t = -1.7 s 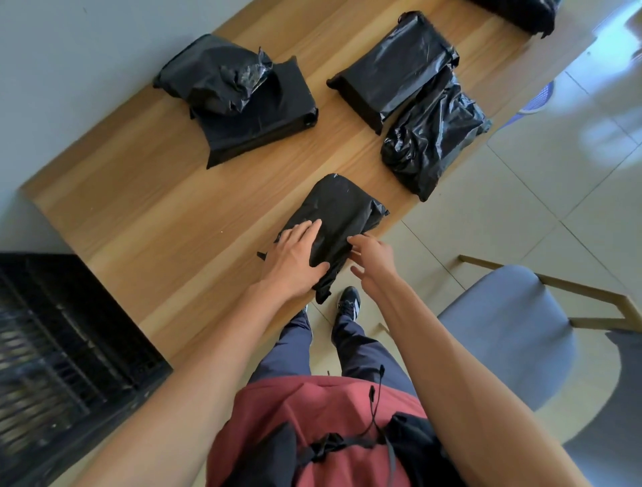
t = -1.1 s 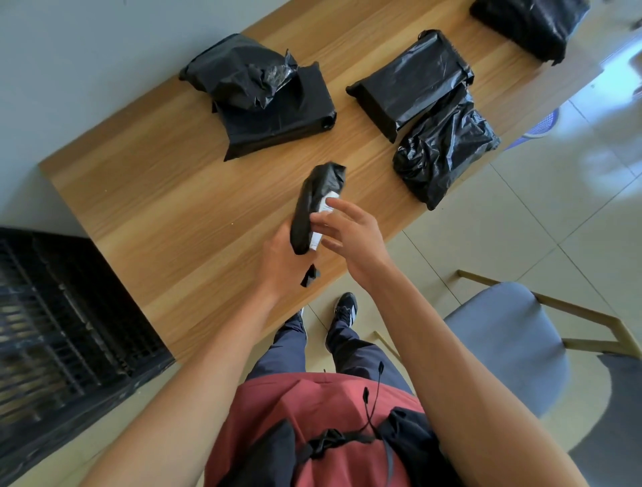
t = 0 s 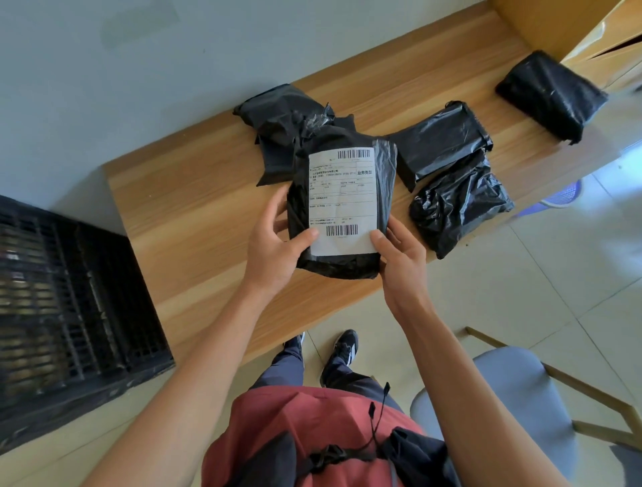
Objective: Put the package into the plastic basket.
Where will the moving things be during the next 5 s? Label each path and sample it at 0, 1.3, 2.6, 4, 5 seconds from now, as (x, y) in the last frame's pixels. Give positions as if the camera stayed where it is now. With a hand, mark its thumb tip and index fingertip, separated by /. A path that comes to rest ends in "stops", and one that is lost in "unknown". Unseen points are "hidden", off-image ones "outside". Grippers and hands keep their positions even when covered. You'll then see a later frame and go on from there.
black plastic mailer with white label: (341, 204) (30, 406) outside outside outside
left hand: (318, 229)/(293, 187) outside outside outside outside
right hand: (374, 236)/(369, 212) (81, 435)/(42, 429) outside outside outside

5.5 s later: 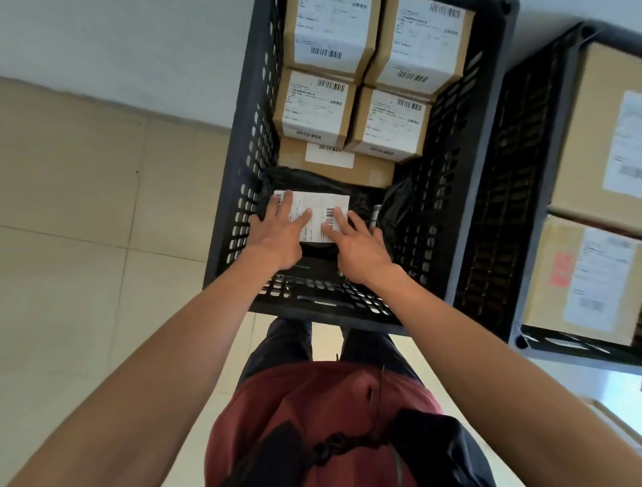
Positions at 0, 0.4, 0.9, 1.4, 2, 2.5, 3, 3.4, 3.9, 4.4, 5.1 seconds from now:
left hand: (292, 247)/(308, 205) (303, 211)/(304, 192) (528, 245)/(543, 216) outside outside outside outside outside outside outside outside
right hand: (347, 253)/(326, 221) (377, 230)/(368, 207) (582, 304)/(591, 273) outside outside outside outside outside outside outside outside

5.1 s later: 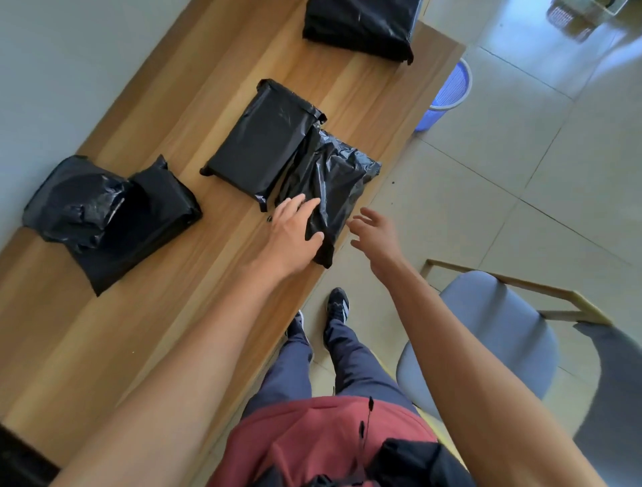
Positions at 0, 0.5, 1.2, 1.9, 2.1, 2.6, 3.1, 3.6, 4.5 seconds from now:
crinkled black plastic mailer with white label: (327, 189) (321, 190) (281, 166) (256, 147) (239, 156) (136, 263) outside outside outside
left hand: (318, 232)/(313, 197) (326, 232)/(306, 196) (268, 219)/(262, 193) (222, 217)/(195, 183) (206, 229)/(158, 186) (118, 349)/(52, 320) outside outside outside
right hand: (350, 223)/(363, 211) (350, 199)/(335, 206) (339, 192)/(340, 182) (300, 184)/(299, 148) (280, 190)/(279, 152) (163, 292)/(144, 255) outside outside outside

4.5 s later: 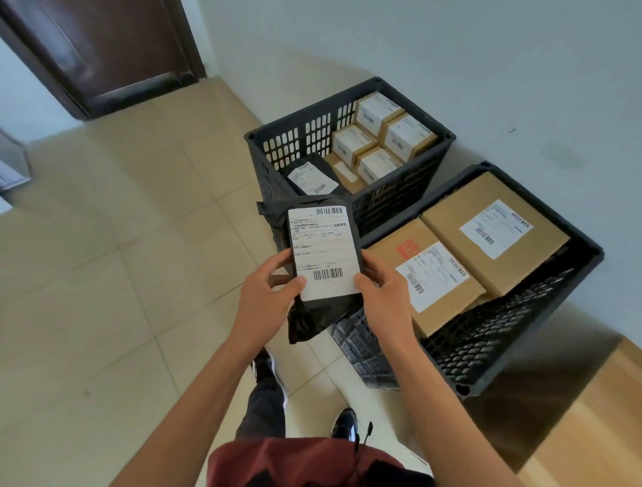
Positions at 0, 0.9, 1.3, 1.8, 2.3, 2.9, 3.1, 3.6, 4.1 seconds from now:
crinkled black plastic mailer with white label: (321, 261) (297, 127) (318, 124) (327, 131) (332, 130) (334, 146) (333, 145) (328, 136) (331, 118)
left hand: (300, 279)/(296, 248) (288, 156)/(298, 141) (317, 152)/(323, 144) (327, 156)/(331, 153) (309, 155)/(318, 149) (300, 176)/(321, 163) (302, 175)/(322, 163) (309, 160)/(315, 159) (380, 151)/(398, 147)
right hand: (361, 276)/(356, 252) (338, 164)/(336, 143) (356, 158)/(354, 144) (353, 168)/(350, 159) (330, 179)/(336, 168) (321, 196)/(336, 175) (323, 192)/(337, 172) (328, 178)/(332, 178) (386, 185)/(402, 181)

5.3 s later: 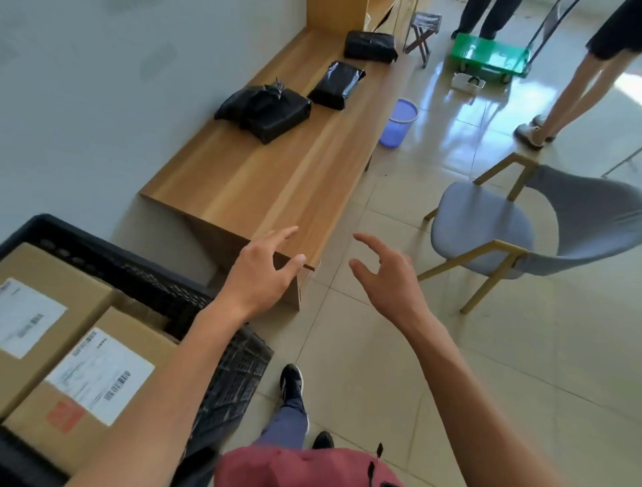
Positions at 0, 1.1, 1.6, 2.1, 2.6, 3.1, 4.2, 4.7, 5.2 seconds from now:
flat boxy black mailer with white label: (337, 84) (337, 84) (337, 84) (337, 84) (337, 84) (340, 82) (329, 64) (337, 54) (329, 45)
left hand: (302, 253)/(297, 223) (416, 110)/(411, 94) (409, 85)/(401, 74) (371, 61)/(364, 55) (348, 67)/(338, 65) (343, 79)/(326, 68) (340, 53)/(337, 64) (340, 53)/(331, 46) (343, 47)/(328, 42)
right hand: (354, 261)/(356, 233) (446, 124)/(449, 109) (434, 96)/(433, 85) (400, 70)/(396, 61) (379, 75)/(374, 72) (363, 83)/(360, 83) (356, 60)/(353, 64) (358, 45)/(351, 46) (355, 38)/(346, 34)

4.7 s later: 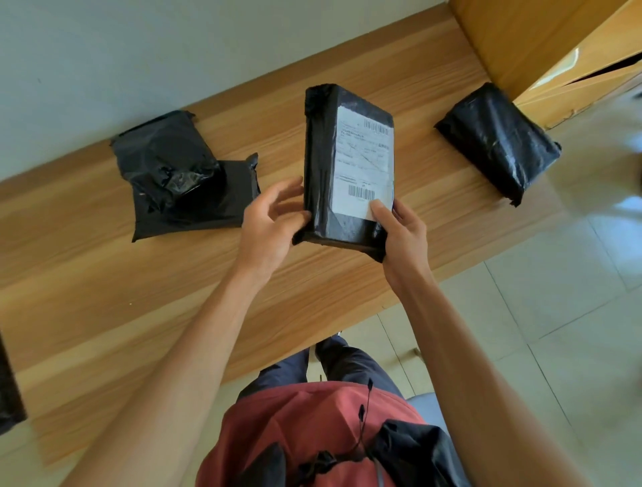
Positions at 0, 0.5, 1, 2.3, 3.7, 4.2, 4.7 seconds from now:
flat boxy black mailer with white label: (351, 171) (320, 165) (122, 243) outside outside outside outside
left hand: (308, 212)/(306, 182) (292, 228)/(274, 195) (103, 332)/(61, 307) outside outside outside outside
right hand: (374, 206)/(370, 192) (350, 212)/(342, 188) (160, 283)/(139, 253) outside outside outside outside

